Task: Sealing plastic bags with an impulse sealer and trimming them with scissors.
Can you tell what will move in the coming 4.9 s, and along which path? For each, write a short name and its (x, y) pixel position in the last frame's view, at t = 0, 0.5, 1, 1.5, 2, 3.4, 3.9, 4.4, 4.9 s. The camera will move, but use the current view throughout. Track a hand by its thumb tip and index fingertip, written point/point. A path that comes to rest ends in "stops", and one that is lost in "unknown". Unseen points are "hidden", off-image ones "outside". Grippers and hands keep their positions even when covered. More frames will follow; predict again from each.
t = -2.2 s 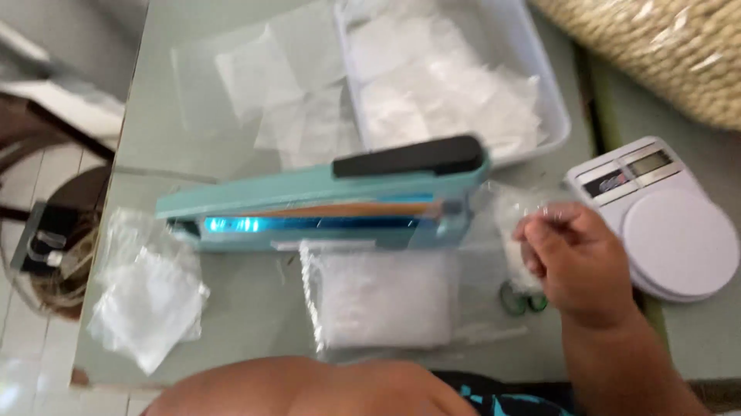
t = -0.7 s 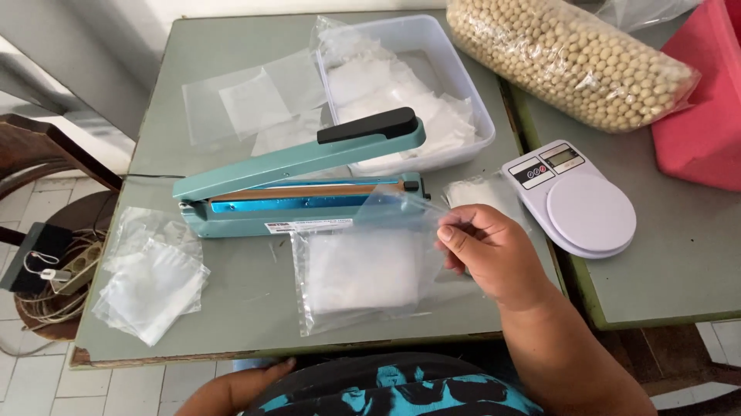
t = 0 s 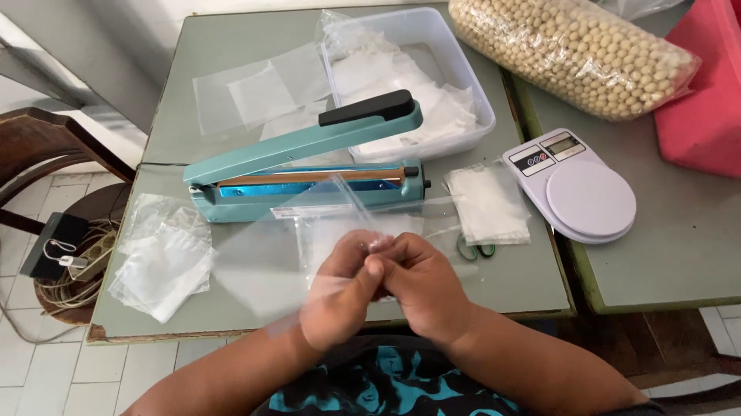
clear plastic bag: (295, 254) (289, 173) (282, 86) (280, 93) (274, 93) (291, 100) (299, 117) (295, 127) (299, 123)
green-handled scissors: (472, 240) (472, 240) (472, 240) (475, 257) (477, 261) (465, 245) (398, 218) stops
left hand: (377, 272)/(385, 248) (349, 194)/(362, 197) (357, 122)/(357, 120) (342, 130)/(339, 119) (337, 128)/(335, 119) (357, 151)/(350, 140) (363, 158)/(355, 156) (364, 165)/(347, 155) (365, 162)/(356, 161)
right hand: (376, 258)/(381, 263) (462, 248)/(469, 240) (472, 254)/(484, 259) (486, 268)/(487, 258) (479, 279)/(481, 255) (461, 278)/(457, 227) (388, 256)/(386, 215) (380, 258)/(386, 211) (382, 258)/(385, 207)

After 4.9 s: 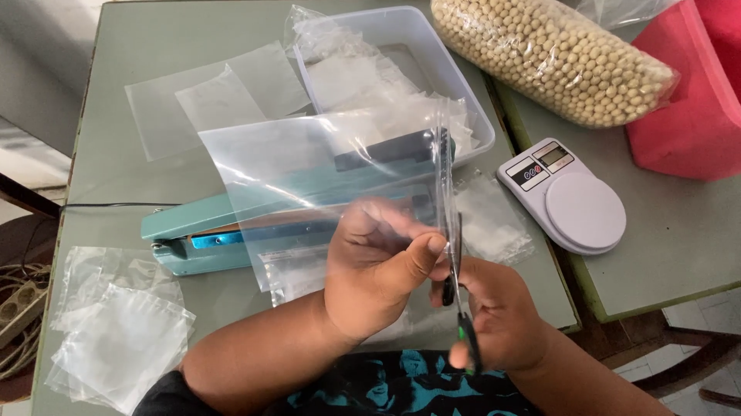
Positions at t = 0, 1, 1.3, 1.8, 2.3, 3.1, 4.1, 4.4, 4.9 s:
clear plastic bag: (336, 191) (341, 190) (342, 191) (353, 187) (355, 188) (354, 186) (361, 186) (362, 188) (352, 193)
green-handled scissors: (461, 296) (462, 298) (462, 300) (462, 298) (463, 299) (462, 295) (457, 283) (457, 280) (453, 278)
left hand: (435, 244)/(416, 238) (439, 250)/(419, 237) (441, 250)/(423, 237) (447, 245)/(446, 256) (445, 242)/(449, 252) (444, 245)/(444, 248) (447, 248)/(445, 250) (450, 250)/(445, 256) (434, 240)/(433, 238)
right hand: (461, 359)/(431, 272) (464, 360)/(433, 278) (464, 362)/(431, 280) (463, 362)/(431, 274) (468, 361)/(430, 265) (465, 356)/(432, 270) (446, 346)/(435, 286) (444, 343)/(440, 276) (436, 343)/(435, 281)

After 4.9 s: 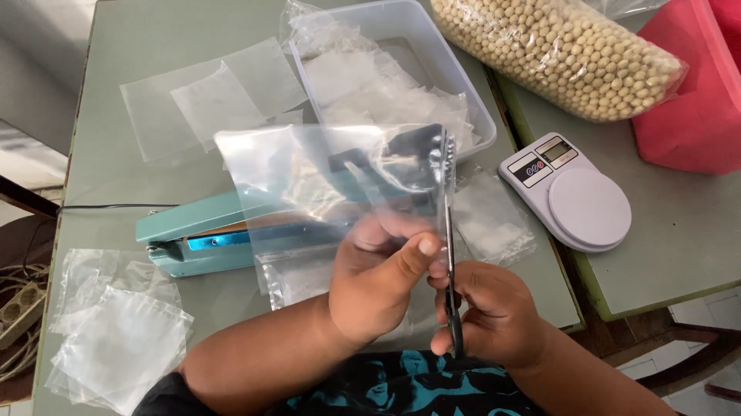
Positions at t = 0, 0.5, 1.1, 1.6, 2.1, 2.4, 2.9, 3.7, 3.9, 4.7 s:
clear plastic bag: (345, 196) (353, 201) (361, 204) (373, 208) (376, 279) (391, 280) (388, 317) (381, 321) (384, 320) (391, 335)
green-handled scissors: (452, 282) (456, 283) (460, 281) (464, 278) (499, 300) (466, 297) (461, 302) stops
left hand: (430, 245)/(430, 243) (440, 243)/(444, 255) (444, 252)/(441, 253) (453, 257)/(449, 263) (95, 252)/(317, 129) (385, 280)/(399, 218) (404, 266)/(397, 281) (400, 270)/(386, 285) (406, 273)/(381, 287) (415, 279)/(377, 289)
right hand: (435, 350)/(433, 285) (440, 348)/(437, 286) (439, 345)/(436, 287) (441, 340)/(447, 302) (489, 365)/(485, 310) (468, 364)/(452, 300) (470, 376)/(448, 310) (465, 372)/(443, 311) stops

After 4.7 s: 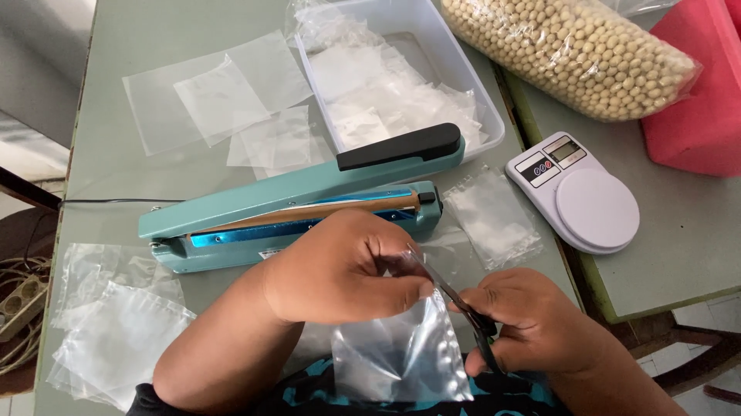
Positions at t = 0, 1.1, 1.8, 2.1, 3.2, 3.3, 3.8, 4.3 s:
clear plastic bag: (397, 337) (392, 349) (389, 350) (383, 351) (453, 272) (465, 269) (416, 239) (455, 360)
green-handled scissors: (462, 305) (463, 310) (455, 309) (452, 307) (493, 273) (487, 282) stops
left hand: (422, 280)/(382, 290) (424, 279)/(370, 281) (415, 287)/(390, 299) (414, 287)/(401, 305) (395, 217)/(406, 202) (393, 217)/(396, 212) (344, 250)/(345, 257) (404, 339)/(400, 347)
right hand: (468, 374)/(447, 307) (476, 387)/(445, 314) (459, 381)/(444, 309) (456, 377)/(439, 307) (490, 289)/(494, 268) (492, 295)/(489, 278) (507, 310)/(473, 275) (504, 361)/(493, 355)

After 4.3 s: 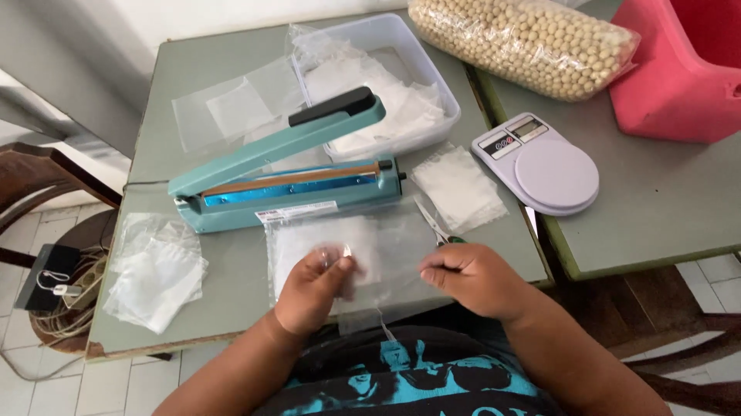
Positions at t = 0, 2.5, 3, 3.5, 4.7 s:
clear plastic bag: (388, 272) hidden hidden hidden (369, 87)
left hand: (348, 255)/(347, 265) (457, 299)/(442, 277) (434, 264)/(450, 263) (326, 268)/(316, 258) (298, 295)/(299, 273)
right hand: (423, 268)/(418, 267) (318, 399)/(331, 387) (304, 371)/(302, 383) (401, 242)/(404, 244) (376, 59)/(378, 64)

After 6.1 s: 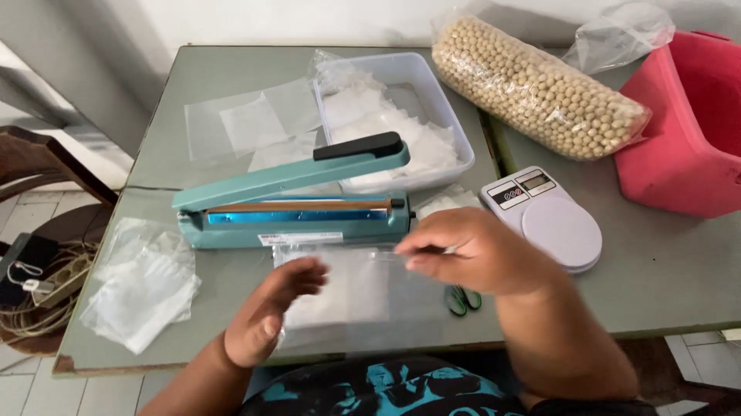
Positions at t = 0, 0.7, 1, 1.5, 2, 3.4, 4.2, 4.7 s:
clear plastic bag: (388, 295) (372, 338) (374, 319) (348, 254) (337, 235) (340, 241) stops
left hand: (280, 321)/(316, 265) (325, 302)/(353, 304) (333, 282)/(352, 286) (327, 242)/(347, 249) (316, 228)/(339, 232) (309, 220)/(338, 233) stops
right hand: (409, 265)/(397, 250) (415, 317)/(425, 253) (416, 289)/(422, 239) (384, 238)/(392, 198) (384, 204)/(357, 194) (422, 163)/(435, 141) (393, 177)/(388, 176) (395, 187)/(388, 179)

